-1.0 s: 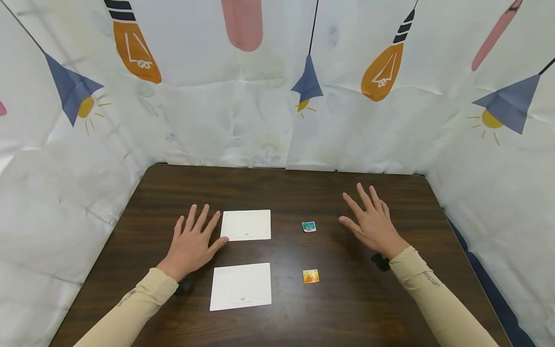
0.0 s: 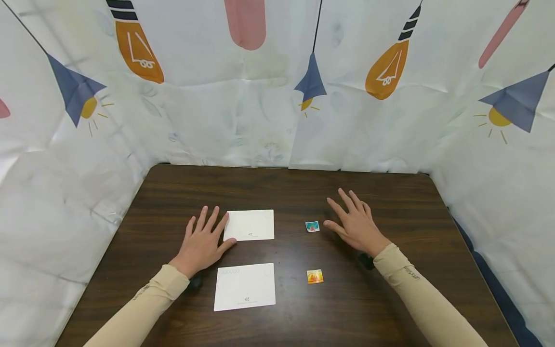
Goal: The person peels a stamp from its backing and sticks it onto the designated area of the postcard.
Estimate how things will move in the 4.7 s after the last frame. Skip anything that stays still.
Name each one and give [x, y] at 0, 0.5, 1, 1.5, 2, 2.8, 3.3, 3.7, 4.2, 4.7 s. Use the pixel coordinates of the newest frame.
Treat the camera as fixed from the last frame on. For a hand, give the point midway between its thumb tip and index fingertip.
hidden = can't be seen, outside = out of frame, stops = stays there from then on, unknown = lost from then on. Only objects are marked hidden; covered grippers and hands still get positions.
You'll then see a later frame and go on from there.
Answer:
right hand: [320, 213] [313, 217] [308, 221] [308, 226] [306, 228] [307, 229] [309, 229] [310, 228] [311, 230] [311, 233]

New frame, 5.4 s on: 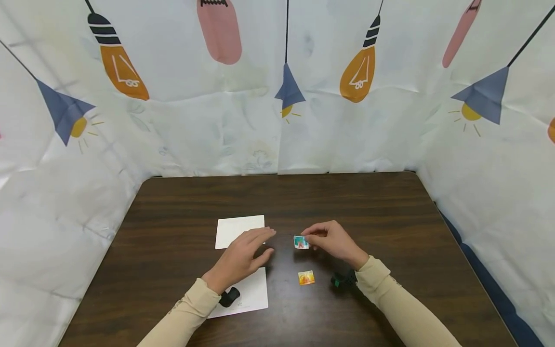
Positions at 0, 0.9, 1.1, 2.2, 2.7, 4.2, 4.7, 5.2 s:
left hand: [264, 245] [278, 257] [280, 258] [286, 259] [288, 261] [289, 249] [288, 249] [290, 256]

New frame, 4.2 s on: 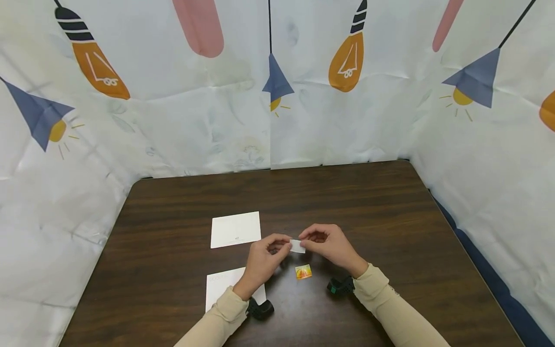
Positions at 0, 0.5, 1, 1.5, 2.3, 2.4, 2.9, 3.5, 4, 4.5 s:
right hand: [292, 245] [292, 243] [293, 241] [298, 233] [288, 246] [288, 247] [286, 248] [289, 249] stops

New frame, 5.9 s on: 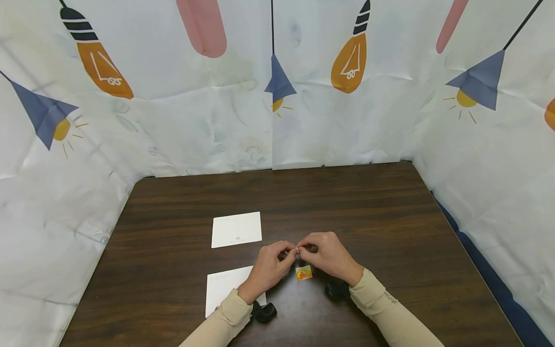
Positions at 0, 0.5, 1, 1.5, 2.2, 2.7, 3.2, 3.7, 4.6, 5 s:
white stamp backing paper: hidden hidden [298, 248] [300, 248] [298, 248] [300, 248] [302, 247] [306, 243] [308, 238] [311, 234]
left hand: [290, 255] [290, 256] [288, 257] [288, 256] [287, 256] [287, 257] [285, 255] [284, 255] [280, 254] [278, 254]
right hand: [290, 252] [291, 252] [292, 251] [296, 249] [291, 252] [296, 252] [299, 248] [302, 245] [306, 239] [309, 236]

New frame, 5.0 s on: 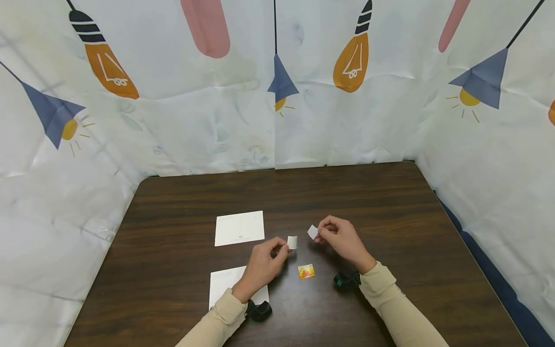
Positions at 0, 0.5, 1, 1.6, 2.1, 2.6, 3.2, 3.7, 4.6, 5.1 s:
left hand: [280, 252] [279, 252] [278, 252] [279, 251] [280, 250] [282, 249] [283, 249] [281, 248] [276, 251] [247, 239]
right hand: [311, 234] [312, 235] [316, 237] [320, 234] [316, 235] [305, 239] [295, 244] [294, 247] [291, 249] [286, 240]

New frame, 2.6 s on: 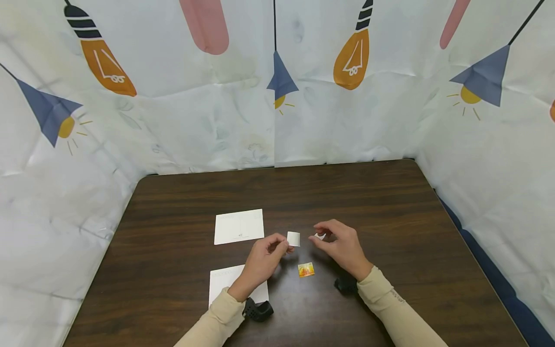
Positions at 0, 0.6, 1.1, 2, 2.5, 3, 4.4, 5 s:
teal postage stamp: [293, 239] [294, 239] [294, 239] [294, 244] [288, 236] [280, 228] [259, 208] [255, 206]
left hand: [282, 248] [283, 247] [280, 247] [275, 250] [246, 238] [222, 223] [216, 230] [217, 233]
right hand: [305, 238] [295, 243] [294, 246] [291, 248] [285, 239] [278, 230] [257, 210] [253, 207]

